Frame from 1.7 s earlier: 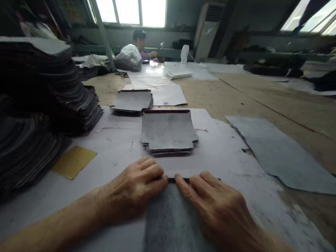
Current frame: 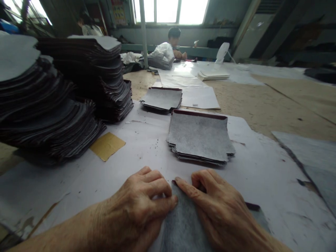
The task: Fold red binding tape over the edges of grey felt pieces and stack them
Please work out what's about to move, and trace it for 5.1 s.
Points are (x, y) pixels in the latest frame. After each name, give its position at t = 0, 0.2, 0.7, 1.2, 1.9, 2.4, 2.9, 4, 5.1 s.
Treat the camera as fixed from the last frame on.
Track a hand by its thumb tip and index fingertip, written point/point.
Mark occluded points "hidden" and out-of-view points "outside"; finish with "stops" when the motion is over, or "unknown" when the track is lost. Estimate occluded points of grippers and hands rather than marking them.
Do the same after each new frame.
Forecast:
grey felt piece with red edge: (192, 228) (189, 227) (193, 234) (195, 246) outside (184, 240) (208, 236) (191, 137) (230, 149)
left hand: (161, 213)/(183, 207) (161, 213)/(180, 207) (161, 212)/(178, 208) (163, 207)/(183, 207) (170, 209)/(176, 190) (160, 183)/(164, 190) (159, 181)/(157, 183) (193, 118)/(192, 110) (206, 134)/(200, 130)
right hand: (200, 195)/(177, 179) (195, 198)/(175, 186) (192, 193)/(176, 195) (201, 191)/(201, 194) (223, 240)/(195, 219) (204, 210)/(191, 207) (261, 213)/(263, 232) (217, 119)/(224, 113) (279, 137)/(262, 132)

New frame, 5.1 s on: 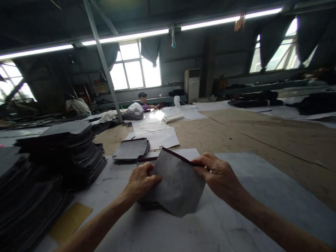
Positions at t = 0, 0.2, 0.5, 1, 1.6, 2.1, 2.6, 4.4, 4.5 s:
grey felt piece with red edge: (177, 183) (165, 180) (158, 178) (161, 175) (161, 174) (158, 179) stops
grey felt piece with red edge: (273, 189) (273, 189) (273, 189) (273, 189) (273, 189) (267, 187) (270, 182) outside outside
left hand: (160, 176)/(158, 172) (149, 174)/(150, 180) (138, 177)/(136, 179) (170, 184)/(168, 177) (173, 185)/(166, 176) (243, 224)/(245, 216) (266, 212)/(265, 209) (195, 243)/(199, 229) (195, 240)/(198, 227)
right hand: (197, 166)/(190, 164) (182, 157)/(176, 154) (168, 156)/(166, 154) (173, 155)/(175, 149) (278, 233)/(272, 214) (290, 232)/(281, 224) (287, 215)/(284, 215) unknown

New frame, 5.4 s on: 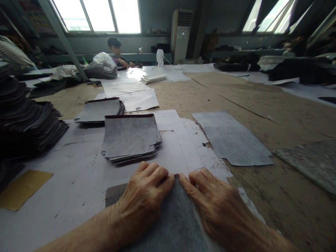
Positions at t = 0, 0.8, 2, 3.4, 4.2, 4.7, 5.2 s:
grey felt piece with red edge: (168, 220) (166, 221) (145, 228) (113, 225) (117, 224) (121, 219) (125, 226)
left hand: (170, 182)/(178, 181) (171, 185)/(176, 179) (145, 185)/(156, 185) (112, 199)/(125, 192) (115, 240)/(120, 207) (115, 229)/(123, 201) (114, 233)/(123, 202)
right hand: (195, 191)/(179, 180) (190, 187)/(177, 176) (170, 189)/(159, 181) (139, 196)/(128, 185) (140, 198)/(126, 188) (147, 192)/(125, 178) (148, 185)/(123, 174)

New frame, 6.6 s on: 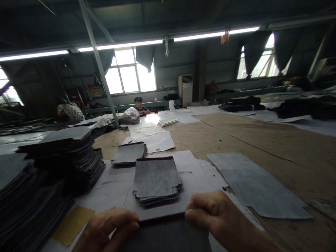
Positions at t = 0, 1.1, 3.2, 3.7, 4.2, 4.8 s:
grey felt piece with red edge: (168, 239) (155, 177) stops
grey felt piece with red edge: (252, 183) (252, 183) (258, 219) outside outside outside
left hand: (132, 228)/(138, 219) (151, 164)/(150, 152) (213, 173)/(221, 193) (199, 236)/(201, 231) (197, 236)/(208, 238) (192, 237)/(213, 244)
right hand: (190, 214)/(196, 227) (199, 172)/(199, 170) (293, 233)/(277, 231) unknown

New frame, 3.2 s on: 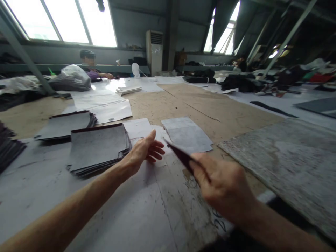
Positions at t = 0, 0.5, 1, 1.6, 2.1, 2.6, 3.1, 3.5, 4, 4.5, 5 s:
grey felt piece with red edge: (186, 160) (127, 217) (116, 220) (122, 220) (122, 220) (120, 219) (107, 225) (103, 224) (97, 229) (90, 230) (84, 226)
left hand: (155, 131)/(164, 147) (136, 184)/(141, 179) (136, 184)/(144, 183) (130, 186)/(147, 186) (133, 189)/(145, 187) (130, 188)/(144, 185) (116, 182)/(129, 184) (111, 189)/(129, 186) (113, 192)/(122, 194) (89, 188)/(108, 187) (89, 192)/(104, 189)

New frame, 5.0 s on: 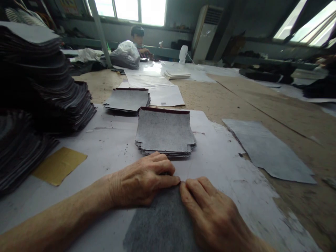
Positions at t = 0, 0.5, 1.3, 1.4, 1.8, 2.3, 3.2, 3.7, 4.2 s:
grey felt piece with red edge: (165, 223) (165, 217) (184, 245) (185, 243) (187, 241) (185, 235) (202, 250) (200, 246) (203, 189)
left hand: (163, 182)/(178, 186) (155, 178)/(166, 182) (172, 195)/(191, 199) (171, 186)/(190, 188) (167, 234)/(187, 224) (164, 231)/(178, 220) (166, 224)/(183, 200) (165, 230)/(167, 225) unknown
right hand: (197, 200)/(178, 188) (193, 197)/(174, 183) (209, 218)/(186, 206) (208, 216)/(185, 205) (205, 211)/(181, 190) (208, 217)/(172, 187) (219, 216)/(204, 220) (238, 232)/(236, 248) (252, 166)/(252, 175)

